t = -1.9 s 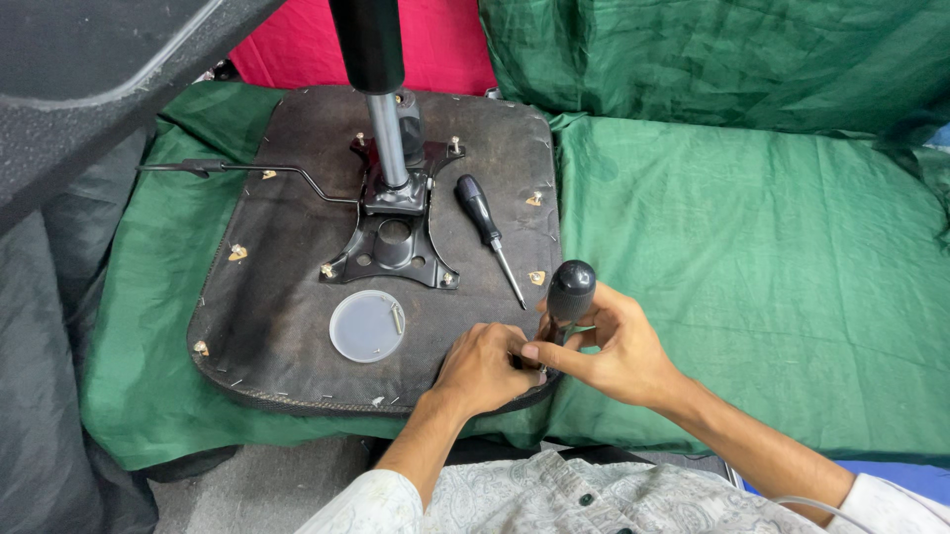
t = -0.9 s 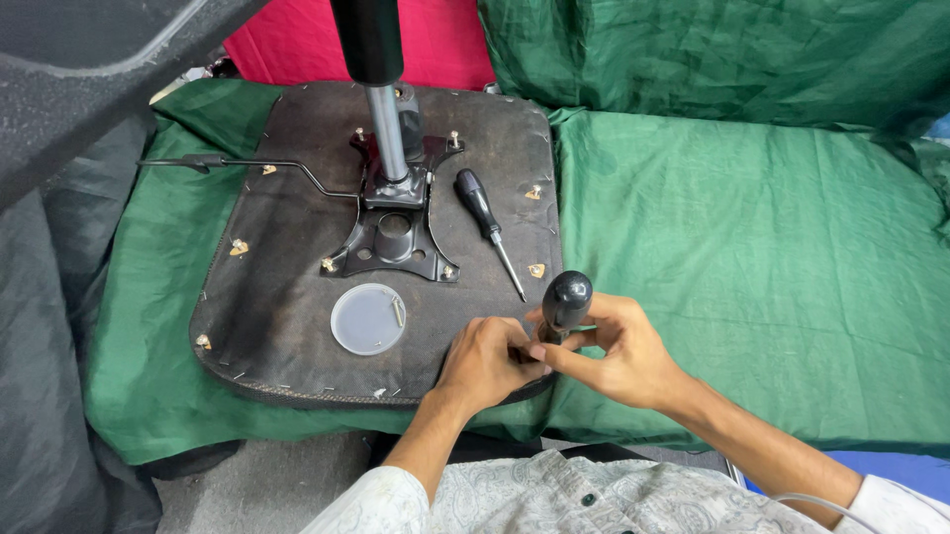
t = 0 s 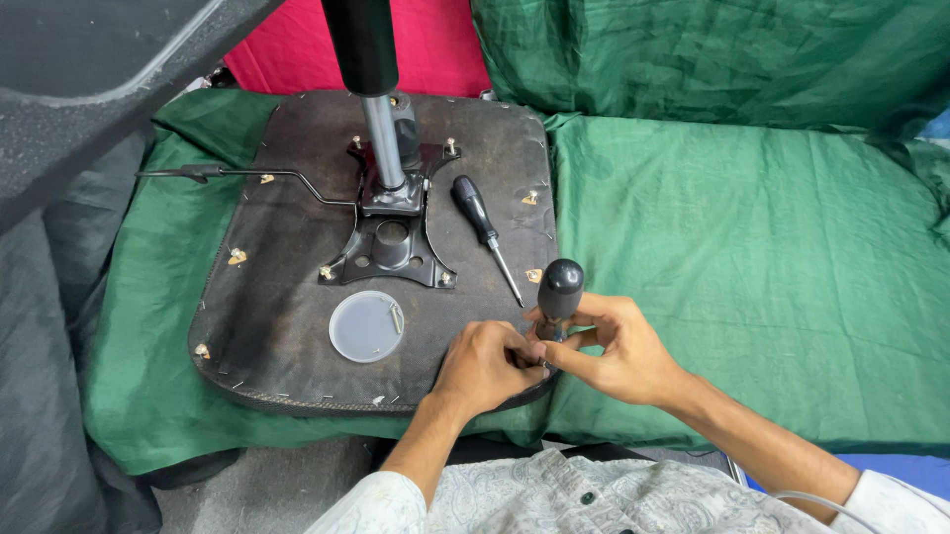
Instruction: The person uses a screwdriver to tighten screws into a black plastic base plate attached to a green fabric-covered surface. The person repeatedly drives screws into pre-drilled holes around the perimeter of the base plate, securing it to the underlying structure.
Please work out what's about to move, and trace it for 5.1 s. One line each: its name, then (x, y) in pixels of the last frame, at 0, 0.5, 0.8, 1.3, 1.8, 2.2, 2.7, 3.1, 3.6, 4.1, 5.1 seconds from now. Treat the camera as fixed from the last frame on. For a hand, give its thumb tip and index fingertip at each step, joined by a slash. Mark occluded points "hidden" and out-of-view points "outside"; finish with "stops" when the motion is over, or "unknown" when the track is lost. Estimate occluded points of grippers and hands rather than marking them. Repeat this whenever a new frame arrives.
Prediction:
large black-handled screwdriver: (557, 306) (574, 318) (572, 319) (554, 322) (579, 313) (555, 310) (582, 313) (611, 288) (601, 304) (594, 311) (556, 324)
right hand: (540, 352)/(528, 323) (533, 357)/(549, 338) (536, 360)/(551, 337) (538, 363)/(533, 342) (535, 361)/(552, 339) (548, 358)/(538, 333) (551, 353)/(559, 329) (590, 311)/(587, 286) (568, 332)/(574, 315) (562, 345)/(566, 326) (533, 361)/(541, 338)

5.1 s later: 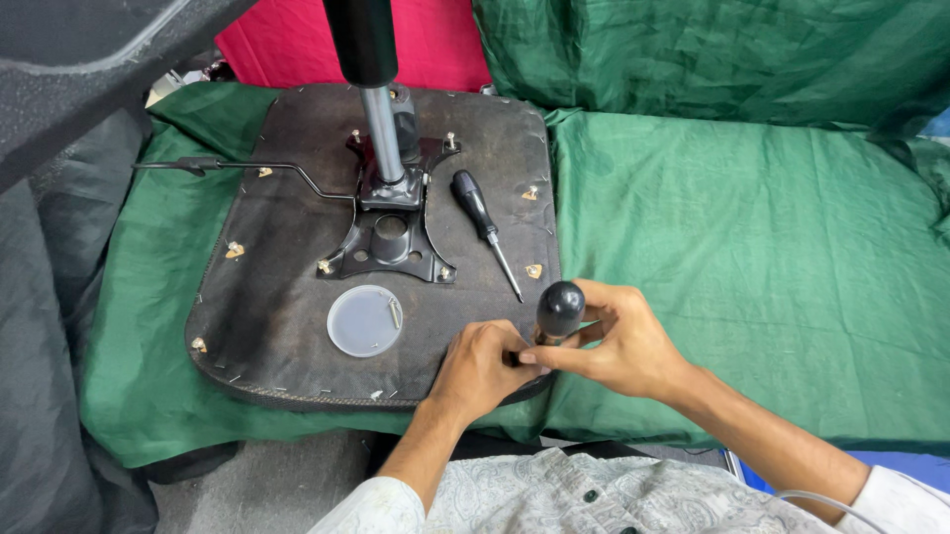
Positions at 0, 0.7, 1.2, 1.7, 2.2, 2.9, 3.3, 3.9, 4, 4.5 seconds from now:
large black-handled screwdriver: (557, 320) (598, 222) (592, 211) (583, 203) (575, 201) (541, 189) (558, 181) (565, 205) (564, 205) (575, 206)
left hand: (543, 368)/(524, 357) (535, 276)/(525, 260) (538, 268)/(529, 261) stops
right hand: (533, 358)/(541, 334) (573, 239)/(578, 218) (578, 234)/(589, 177) (548, 223)/(564, 187) (542, 221)/(554, 196) (529, 221)/(528, 196) (527, 213)/(542, 191) (536, 232)/(548, 211) (541, 235)/(544, 210) (547, 237)/(557, 215)

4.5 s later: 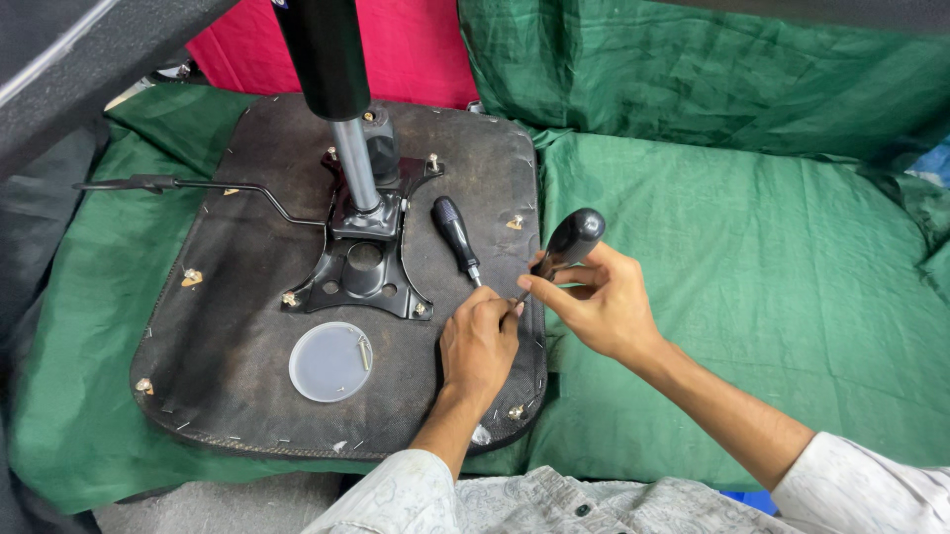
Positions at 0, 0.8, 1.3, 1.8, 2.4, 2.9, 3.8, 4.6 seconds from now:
large black-handled screwdriver: (561, 252) (595, 200) (579, 178) (573, 170) (569, 164) (566, 159) (552, 146) (545, 151)
left hand: (517, 306)/(514, 308) (525, 249)/(516, 231) (524, 224)/(516, 212) (525, 224)/(515, 217) (522, 222)/(518, 216) (523, 224)/(517, 215) (524, 220)/(522, 215) (529, 226)/(520, 214)
right hand: (530, 284)/(541, 260) (567, 208)/(572, 188) (557, 196)/(576, 165) (553, 189)/(579, 154) (553, 183)/(578, 148) (551, 179)/(570, 146) (537, 167)/(538, 144) (514, 176)/(537, 159)

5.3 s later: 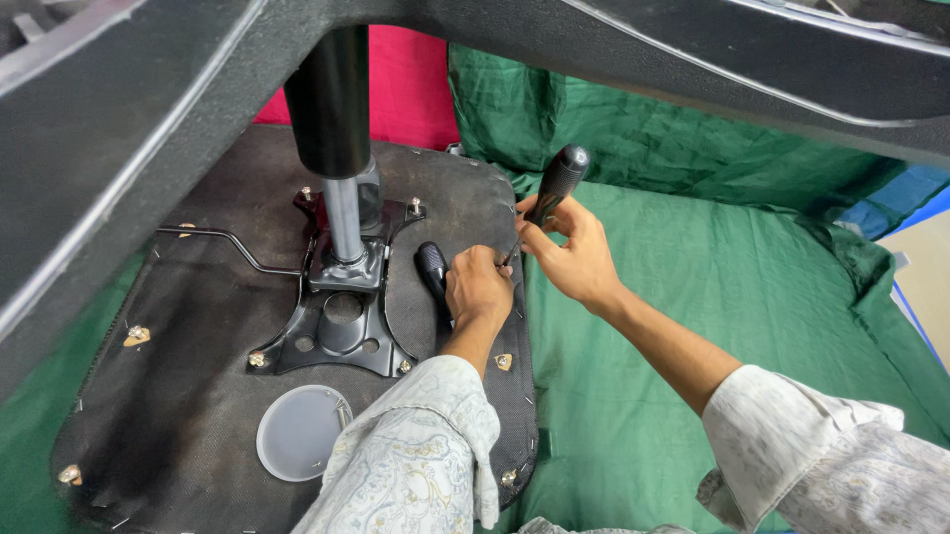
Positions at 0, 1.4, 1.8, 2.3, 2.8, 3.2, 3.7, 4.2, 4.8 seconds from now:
large black-handled screwdriver: (546, 200) (542, 194) (549, 197) (546, 187) (547, 192) (540, 190) (540, 190) (539, 198) (539, 232)
left hand: (506, 265)/(501, 259) (508, 264)/(499, 259) (508, 264)/(499, 257) (508, 265)/(502, 262) (509, 265)/(500, 263) (506, 262)/(496, 261) (507, 264)/(497, 257) (509, 268)/(501, 260) (502, 295)/(492, 291)
right hand: (521, 225)/(519, 209) (514, 216)/(529, 212) (507, 213)/(542, 218) (523, 208)/(525, 201) (506, 208)/(546, 220) (505, 207)/(513, 209) (509, 215)/(516, 213) (502, 215)/(526, 220) (502, 247)/(510, 245)

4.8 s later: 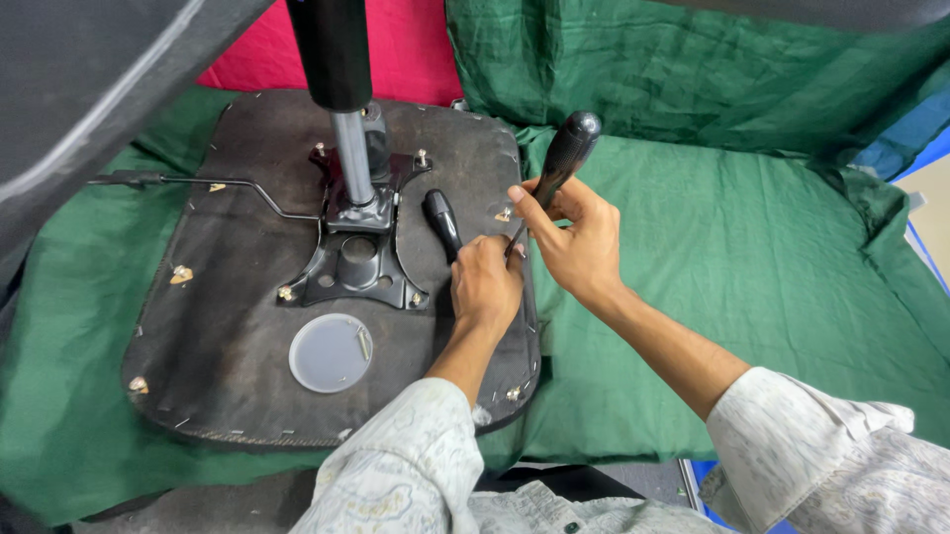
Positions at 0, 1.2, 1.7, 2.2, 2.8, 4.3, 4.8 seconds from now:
large black-handled screwdriver: (551, 178) (484, 235) (457, 247) (475, 239) (455, 236) (439, 241) (457, 235)
round translucent plastic lid: (331, 353) (331, 353) (331, 353) (331, 353) (331, 353) (358, 341) (352, 336)
left hand: (521, 245)/(511, 242) (452, 305)/(443, 307) stops
right hand: (516, 192)/(525, 192) (457, 259)/(464, 253) (443, 282)/(444, 259) (431, 277)/(486, 273) (437, 269)/(427, 240) (432, 279)/(458, 262) (432, 269)/(439, 244)

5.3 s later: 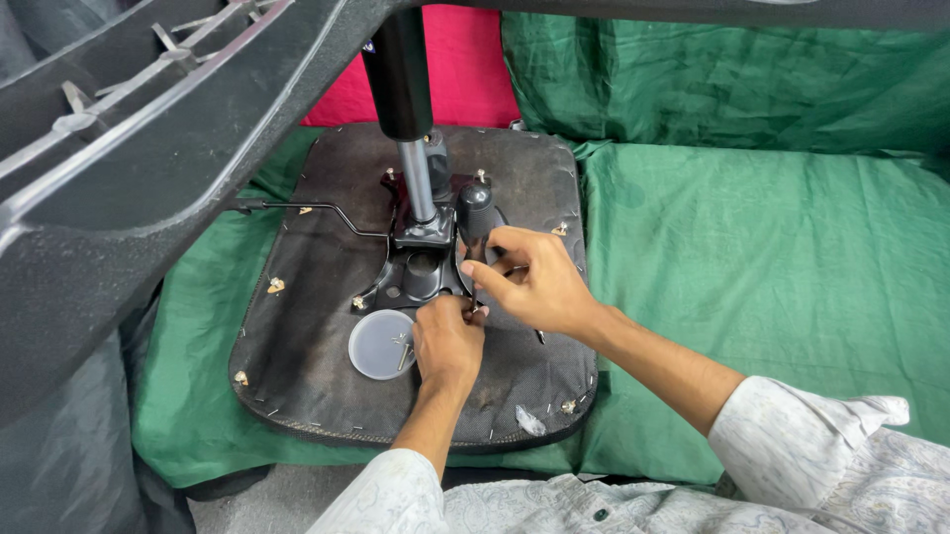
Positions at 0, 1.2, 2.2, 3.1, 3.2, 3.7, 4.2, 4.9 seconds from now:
large black-handled screwdriver: (475, 237) (466, 243) (514, 240) (482, 245) (482, 250) (483, 237) (481, 239) (476, 245)
right hand: (468, 270)/(479, 264) (459, 282)/(471, 275) (505, 253)/(498, 216) (454, 277)/(517, 291) (456, 281)/(510, 284) (473, 264)/(478, 241) (452, 262)/(477, 237) (467, 275)/(459, 254)

